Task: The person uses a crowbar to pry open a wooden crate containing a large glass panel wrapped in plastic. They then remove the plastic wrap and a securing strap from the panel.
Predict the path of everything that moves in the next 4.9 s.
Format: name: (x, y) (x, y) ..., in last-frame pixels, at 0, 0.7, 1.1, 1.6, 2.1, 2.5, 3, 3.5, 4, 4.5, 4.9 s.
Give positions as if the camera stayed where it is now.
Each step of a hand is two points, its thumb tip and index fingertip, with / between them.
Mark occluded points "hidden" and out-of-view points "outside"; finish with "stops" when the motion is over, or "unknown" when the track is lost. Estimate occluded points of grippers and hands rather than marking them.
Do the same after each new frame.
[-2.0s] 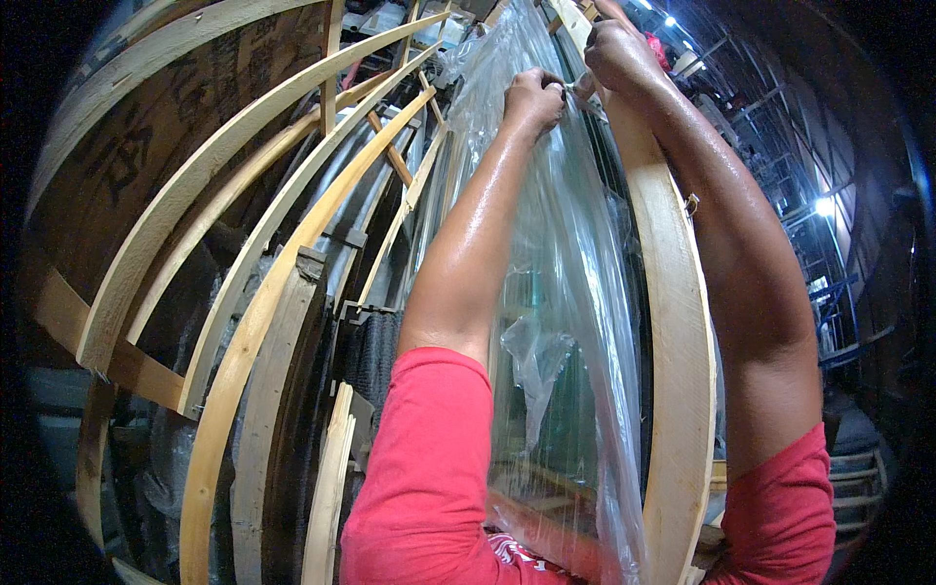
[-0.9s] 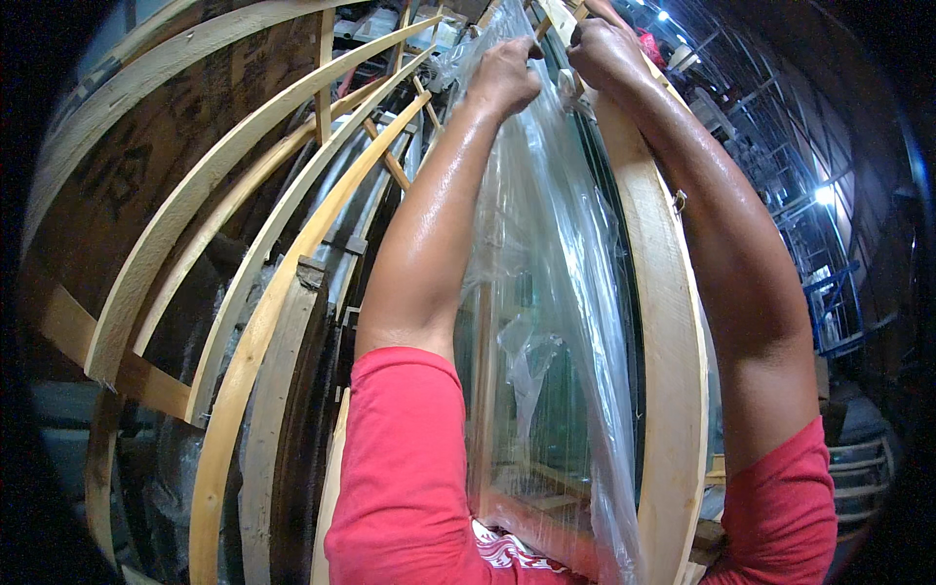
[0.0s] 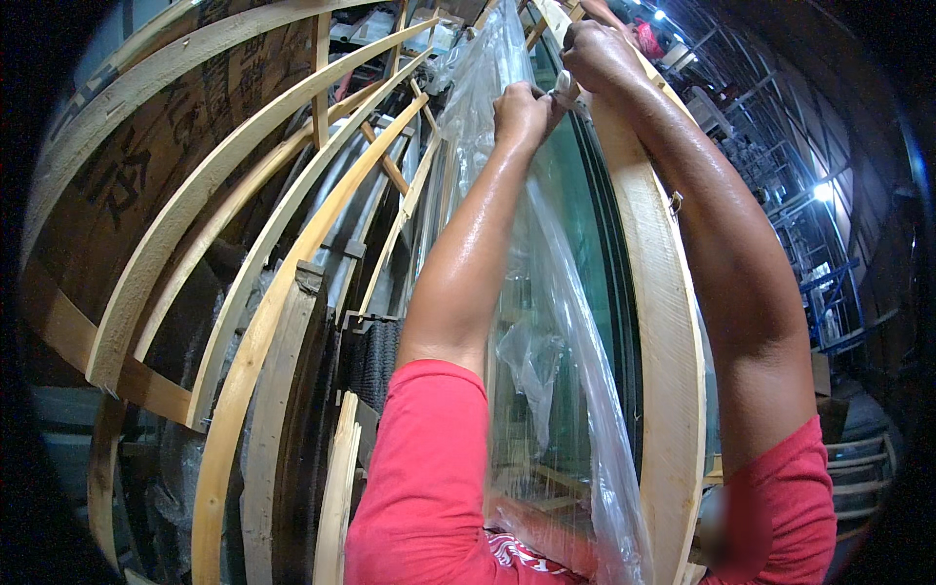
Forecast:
white tie strap: (563, 88) (554, 70) (561, 66) (560, 71) (560, 75) (551, 95) (539, 98) (540, 100) (535, 94) (534, 101) (556, 103)
left hand: (550, 98)/(537, 97) (564, 78)/(550, 79) (565, 74)/(540, 68) (541, 72)/(532, 67) (560, 75)/(558, 73) (531, 92)/(522, 92) (525, 102)/(514, 86) (519, 93)/(509, 87) (509, 90)/(503, 87) (516, 60)/(516, 56) (555, 84)/(540, 95)
right hand: (570, 55)/(572, 47) (579, 48)/(579, 38) (580, 52)/(582, 41) (576, 58)/(583, 49) (576, 54)/(582, 51) (573, 55)/(578, 55) (576, 40)/(581, 40) (574, 87)/(574, 90) (569, 103)/(570, 105) (563, 105)/(564, 103) (573, 98)/(565, 100)

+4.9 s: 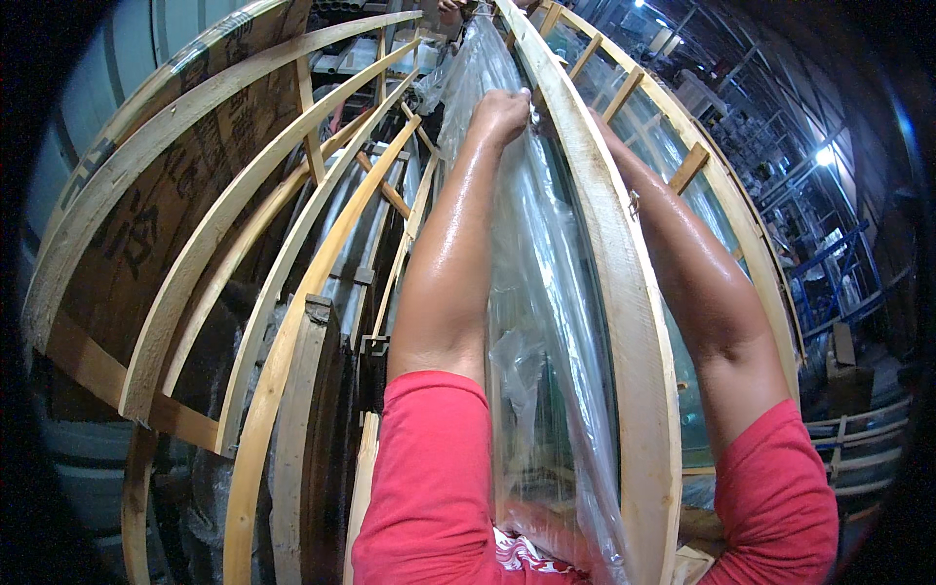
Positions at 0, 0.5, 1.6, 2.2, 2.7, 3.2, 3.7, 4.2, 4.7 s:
white tie strap: (532, 113) (531, 120) (751, 267) (734, 213) (681, 185) (746, 172) (731, 202) (745, 203) (735, 192)
left hand: (529, 94)/(517, 107) (532, 98)/(521, 107) (572, 88)/(570, 88) (536, 127)/(534, 113) (593, 134)/(582, 128) (747, 170)/(735, 161) (676, 389)/(657, 333) (627, 446)/(609, 409) (628, 439)/(599, 417)
right hand: (548, 106)/(541, 108) (569, 183)/(549, 155) (766, 220)/(755, 218) (740, 226)/(730, 217) (747, 222)/(732, 211) (749, 198)/(738, 193) (745, 191)/(735, 195) (739, 196)/(726, 196) (729, 186)/(719, 183)

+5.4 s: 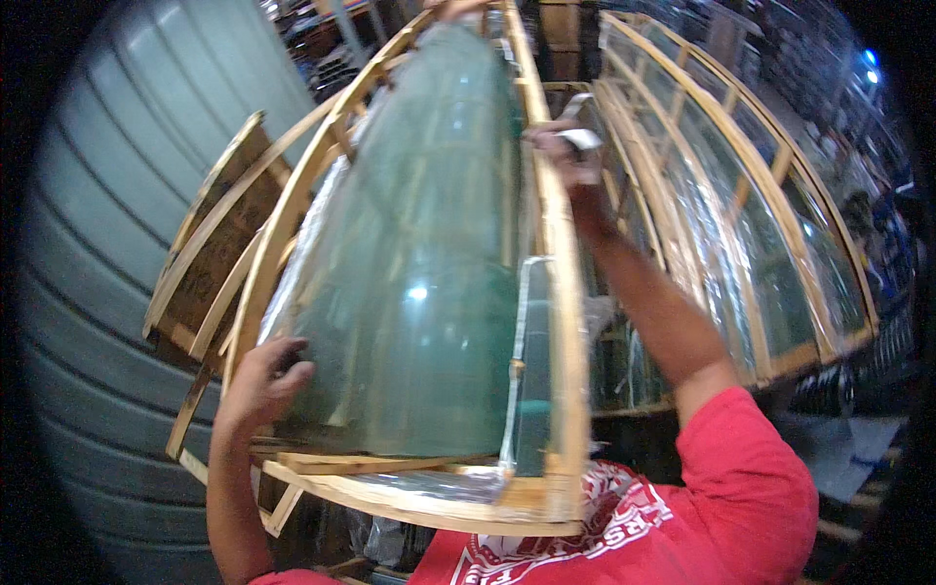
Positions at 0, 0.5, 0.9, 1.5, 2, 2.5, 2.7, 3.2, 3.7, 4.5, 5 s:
white tie strap: (573, 136) (527, 218) (411, 266) stops
left hand: (308, 370)/(304, 348) (307, 374)/(285, 343) (308, 371)/(289, 346) (294, 360)/(282, 342) outside (603, 342)/(599, 339) (567, 325)/(565, 317) (561, 310)/(558, 311) (557, 316)/(552, 320) (559, 317)/(554, 316) (563, 315)/(557, 312)
right hand: (547, 140)/(541, 140) (605, 257)/(603, 223) (620, 394)/(619, 387) (640, 419)/(646, 419) (624, 415)/(622, 410) (594, 352)/(591, 352) (579, 346)/(577, 344) (560, 330)/(559, 324) (558, 330)/(560, 321) (562, 325)/(565, 320) (557, 325)/(555, 328)

